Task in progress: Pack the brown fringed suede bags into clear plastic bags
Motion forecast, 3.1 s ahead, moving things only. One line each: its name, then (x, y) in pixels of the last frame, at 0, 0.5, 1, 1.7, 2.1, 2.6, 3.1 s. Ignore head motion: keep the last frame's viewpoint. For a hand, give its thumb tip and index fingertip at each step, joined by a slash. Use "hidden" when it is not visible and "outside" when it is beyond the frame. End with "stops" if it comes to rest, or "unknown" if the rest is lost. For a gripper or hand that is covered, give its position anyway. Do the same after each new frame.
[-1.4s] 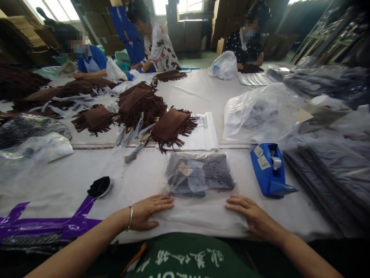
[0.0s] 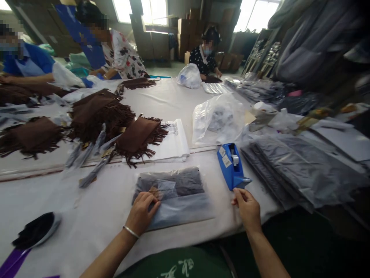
small strip of clear tape: hidden (248, 181) (251, 181) (174, 185) (188, 163) (137, 204) hidden
left hand: (160, 202)/(157, 205) (160, 203)/(157, 204) (159, 202)/(157, 204) (157, 202)/(156, 204) (158, 202)/(155, 205) (139, 207)/(136, 211) (142, 207)/(140, 210)
right hand: (237, 191)/(236, 191) (253, 185)/(249, 184) (253, 182)/(258, 173) (186, 200)/(174, 184) (190, 178)/(189, 164) (140, 204)/(151, 208) (144, 192)/(147, 185)

